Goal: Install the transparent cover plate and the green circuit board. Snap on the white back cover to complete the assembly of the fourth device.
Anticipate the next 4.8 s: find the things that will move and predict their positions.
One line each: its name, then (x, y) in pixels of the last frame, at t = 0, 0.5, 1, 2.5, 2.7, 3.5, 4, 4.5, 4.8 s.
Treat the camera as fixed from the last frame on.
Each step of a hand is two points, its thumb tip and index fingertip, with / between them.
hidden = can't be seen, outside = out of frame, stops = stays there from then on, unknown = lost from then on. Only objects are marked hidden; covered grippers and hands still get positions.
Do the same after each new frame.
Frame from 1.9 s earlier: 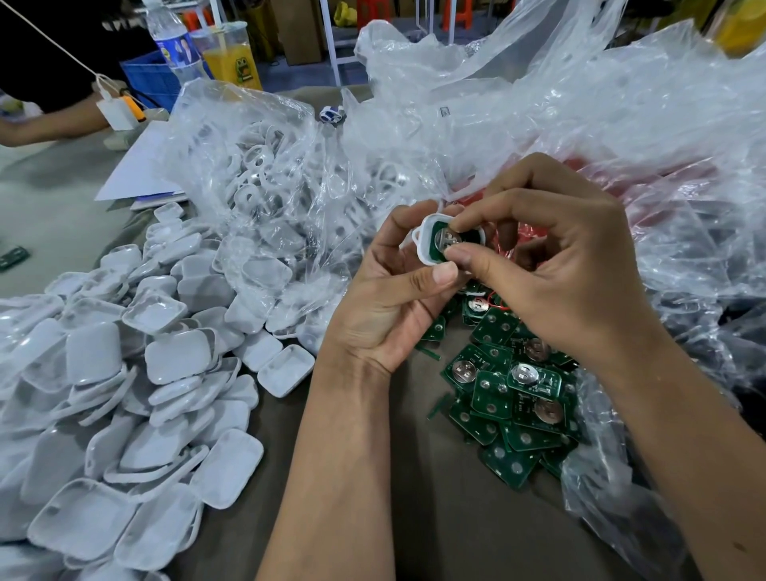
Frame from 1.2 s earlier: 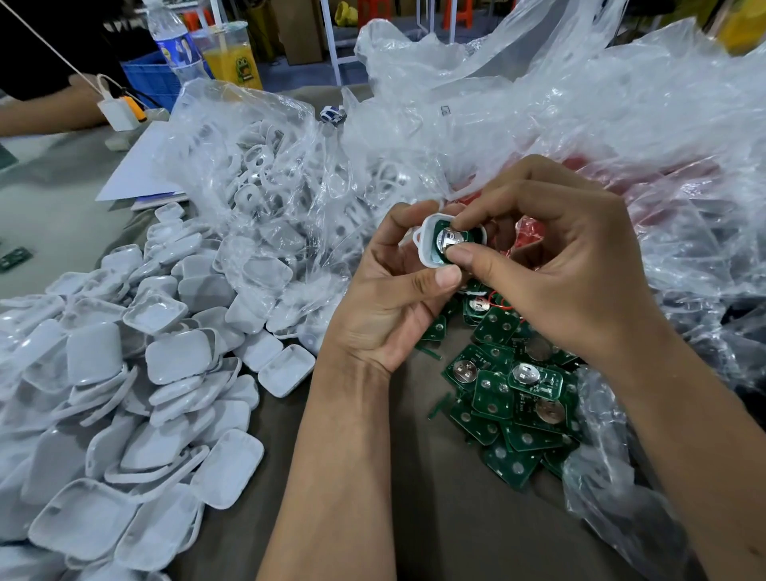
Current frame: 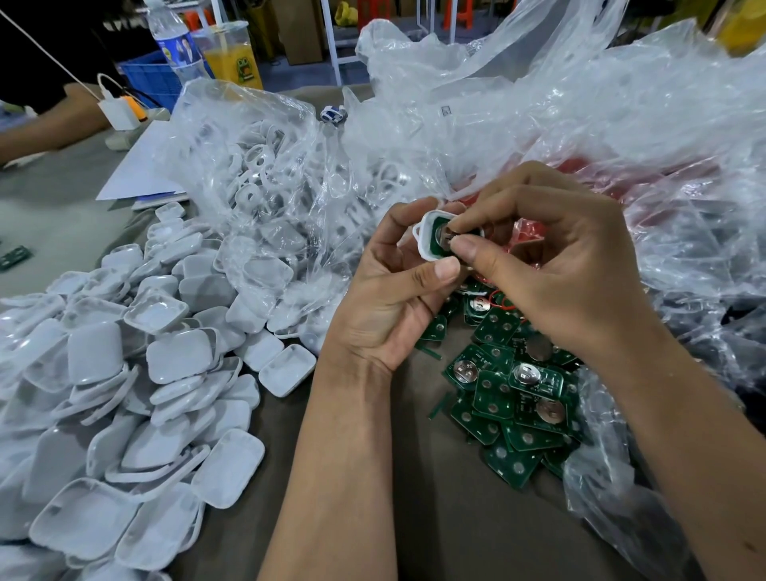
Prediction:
white front shell with black lens and red ring: (445, 236) (442, 235) (442, 231) (380, 199) (308, 165) (393, 209) (431, 222) (449, 225) (459, 230)
green circuit board: (448, 236) (446, 235) (445, 232) (378, 195) (306, 161) (398, 208) (436, 221) (453, 224) (463, 228)
white back cover: hidden hidden hidden (361, 360) (361, 360) (501, 232) (562, 182) (550, 184) (533, 181)
left hand: (461, 275)/(448, 210) (463, 264)/(444, 205) (456, 247)/(450, 202) (352, 197)/(396, 180) (275, 169)/(331, 152) (420, 234)/(410, 177) (446, 250)/(431, 203) (466, 256)/(444, 208) (475, 263)/(455, 211)
right hand: (457, 244)/(459, 234) (473, 221)/(460, 218) (470, 222)/(455, 223) (463, 227)/(451, 211) (412, 271)/(414, 278) (505, 217)/(478, 207) (548, 186)/(531, 184) (541, 189)/(534, 151) (540, 190)/(536, 173)

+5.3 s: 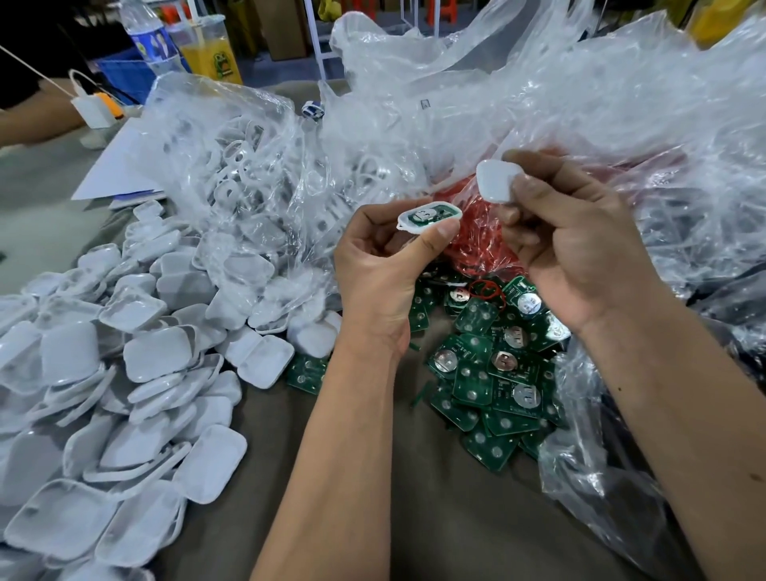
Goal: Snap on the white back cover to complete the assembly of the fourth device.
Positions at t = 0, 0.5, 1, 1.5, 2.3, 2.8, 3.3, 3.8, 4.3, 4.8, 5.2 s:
white front shell with black lens and red ring: (430, 218) (436, 215) (436, 216) (431, 217) (447, 239) (457, 236) (459, 238) (472, 231) stops
green circuit board: (432, 214) (439, 215) (438, 216) (434, 215) (452, 241) hidden hidden hidden hidden hidden hidden
white back cover: (499, 181) (493, 235) (487, 240) (492, 203) (459, 214) (458, 227) (461, 233) (470, 226) (467, 225) stops
left hand: (456, 231)/(421, 211) (460, 242)/(428, 205) (461, 241)/(432, 208) (453, 244)/(424, 212) (475, 255)/(443, 224) (484, 253)/(450, 223) (488, 259)/(456, 222) (457, 233)/(455, 222) (467, 245)/(455, 223) (472, 247)/(458, 228) (468, 247)/(455, 235)
right hand: (512, 187)/(505, 165) (504, 209)/(449, 199) (495, 205)/(447, 200) (506, 179)/(496, 164) (466, 200)/(472, 182) (460, 209)/(471, 205) (462, 221)/(476, 224) (464, 217)/(487, 212) stops

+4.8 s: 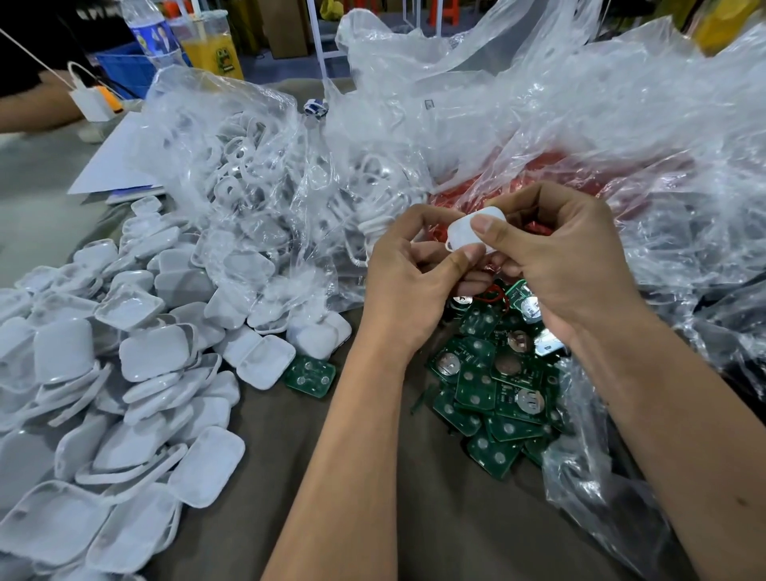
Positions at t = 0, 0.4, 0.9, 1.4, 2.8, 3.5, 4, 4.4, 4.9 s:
white front shell with black lens and red ring: (474, 234) (472, 237) (454, 235) (460, 228) (456, 229) (437, 238) (433, 245) (459, 216) (457, 214)
white back cover: (475, 230) (473, 232) (456, 231) (461, 223) (456, 225) (438, 234) (433, 240) hidden hidden
left hand: (476, 249)/(462, 230) (473, 249)/(460, 237) (456, 245)/(445, 231) (453, 241)/(444, 224) (447, 225)/(443, 228) (422, 231)/(425, 228) (417, 231)/(428, 230) (431, 214)/(437, 218) (427, 215)/(449, 222)
right hand: (474, 221)/(490, 218) (473, 220)/(488, 218) (467, 226)/(466, 216) (472, 223)/(478, 210) (463, 214)/(480, 209) (448, 249)/(444, 212) (442, 256)/(438, 211) (489, 203)/(478, 218) (489, 185)/(463, 230)

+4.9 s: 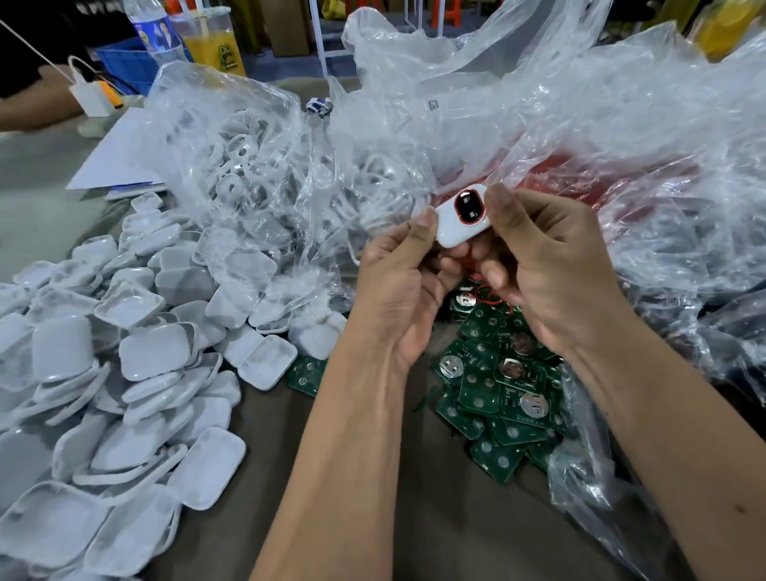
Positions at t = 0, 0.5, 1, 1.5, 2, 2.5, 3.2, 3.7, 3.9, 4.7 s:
white front shell with black lens and red ring: (462, 216) (457, 239) (450, 231) (441, 229) (468, 230) (488, 210) (487, 217) (488, 222) (478, 220) (465, 207)
white back cover: hidden hidden hidden hidden hidden hidden hidden (489, 228) (478, 224) (465, 211)
left hand: (432, 217)/(454, 224) (426, 219)/(440, 226) (423, 216)/(438, 229) (415, 212)/(425, 228) (442, 217)/(450, 220) (471, 251)/(470, 227) (469, 254)/(476, 238) (463, 223)/(466, 216) (476, 235)/(464, 211) (457, 219)/(448, 202)
right hand: (496, 187)/(468, 232) (478, 216)/(457, 224) (473, 227)/(456, 238) (468, 224)/(451, 231) (487, 202)/(479, 204) (508, 186)/(496, 198) (505, 193)/(487, 219) (502, 204)/(496, 220) (497, 204)/(489, 226) (472, 210)/(480, 206)

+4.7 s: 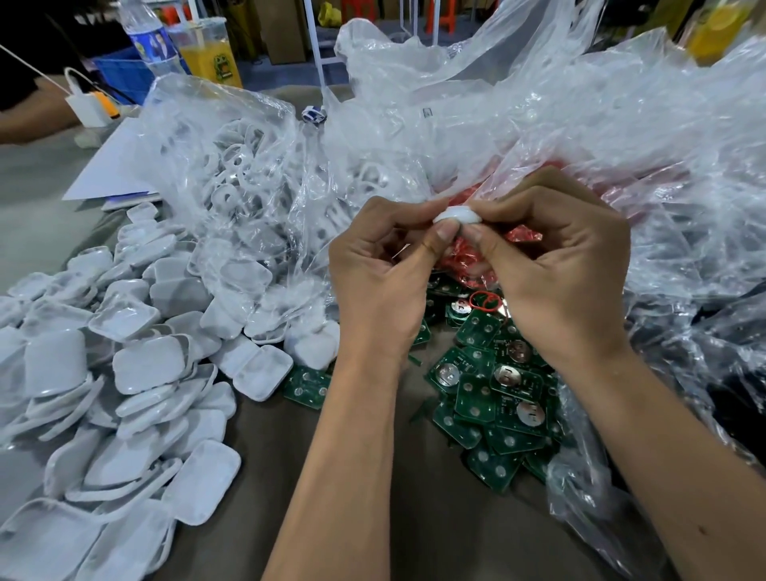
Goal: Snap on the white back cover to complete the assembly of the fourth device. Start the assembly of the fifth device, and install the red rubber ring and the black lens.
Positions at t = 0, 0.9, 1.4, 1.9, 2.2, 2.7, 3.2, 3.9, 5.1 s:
white front shell with black lens and red ring: (458, 216) (486, 159) hidden hidden hidden hidden hidden hidden hidden
left hand: (451, 227)/(441, 211) (440, 141)/(465, 135) (480, 142)/(461, 135) (471, 155)/(463, 152) (476, 158)/(481, 144) (439, 233)/(453, 208) (292, 288)/(306, 285) (321, 158)/(325, 150) (333, 255)/(358, 247)
right hand: (466, 218)/(474, 214) (503, 136)/(501, 134) (500, 63)/(493, 56) (530, 61)/(516, 56) (519, 161)/(511, 172) (507, 319)/(502, 309) (323, 351)/(332, 318) (377, 288)/(395, 297) (381, 351)/(376, 346)

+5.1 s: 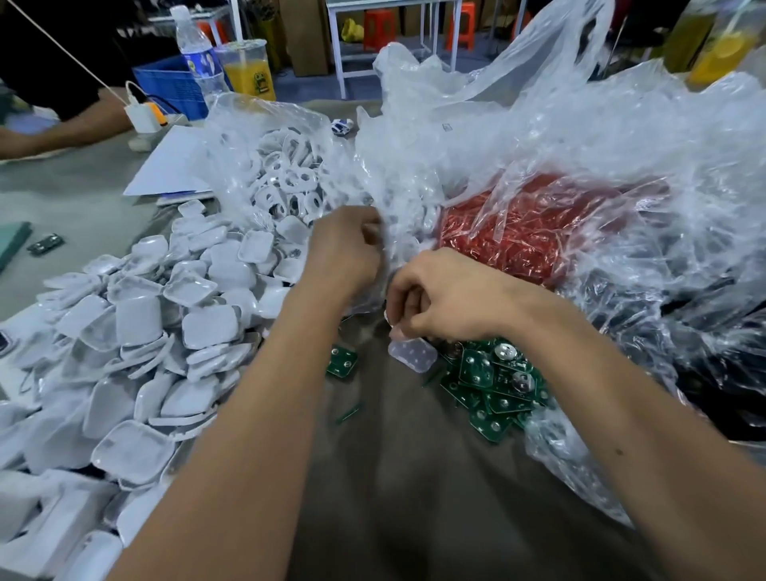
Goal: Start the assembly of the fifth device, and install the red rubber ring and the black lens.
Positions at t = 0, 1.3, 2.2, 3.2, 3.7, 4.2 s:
white front shell with empty opening: hidden (580, 250) (457, 252) (400, 256) (410, 257) (419, 260)
red rubber ring: hidden hidden hidden (446, 227) (454, 248) (456, 249)
left hand: (359, 248)/(381, 241) (578, 246)/(600, 237) (452, 249)/(472, 239) (393, 242)/(421, 236) (432, 262)/(429, 254) (444, 260)/(441, 253)
right hand: (398, 329)/(394, 323) (667, 388)/(670, 363) (607, 216)/(574, 225) (462, 233)/(435, 238) (450, 253)/(439, 249) (449, 242)/(450, 236)

